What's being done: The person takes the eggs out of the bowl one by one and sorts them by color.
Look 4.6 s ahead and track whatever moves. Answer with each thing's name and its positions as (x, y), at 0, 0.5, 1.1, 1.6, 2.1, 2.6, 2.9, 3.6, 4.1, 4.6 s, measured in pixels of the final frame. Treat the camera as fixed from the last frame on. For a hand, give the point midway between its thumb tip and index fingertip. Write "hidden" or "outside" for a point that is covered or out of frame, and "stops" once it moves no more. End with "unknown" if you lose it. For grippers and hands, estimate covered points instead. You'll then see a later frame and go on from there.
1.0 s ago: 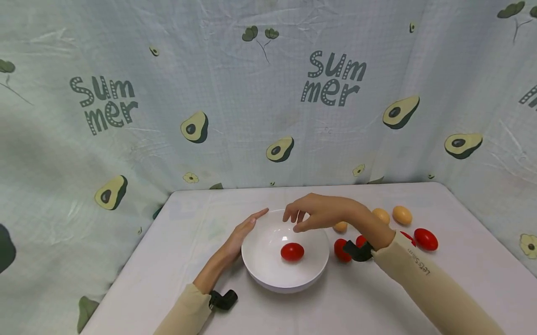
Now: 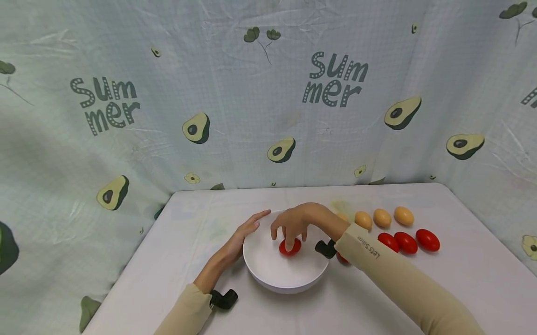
red egg: (290, 247) (292, 250) (291, 248) (292, 239) (298, 230) (307, 220) (322, 216) (365, 219) (393, 221) (413, 220)
right hand: (278, 247) (279, 252) (279, 252) (280, 241) (285, 234) (299, 227) (312, 222) (353, 223) (381, 223) (402, 221)

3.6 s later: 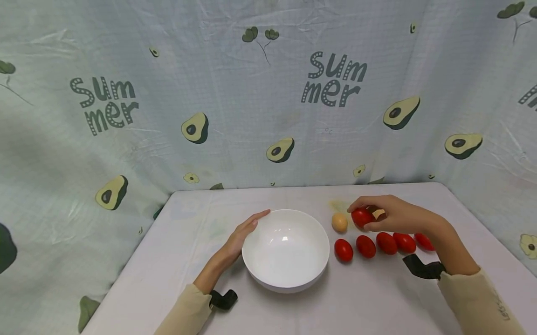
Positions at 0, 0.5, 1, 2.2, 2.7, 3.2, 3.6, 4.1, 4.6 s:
red egg: (363, 219) (391, 221) (412, 220) (440, 225) (447, 233) (448, 236) stops
right hand: (352, 223) (380, 223) (400, 220) (427, 224) (438, 231) (440, 233) (440, 234) (441, 235) (443, 230)

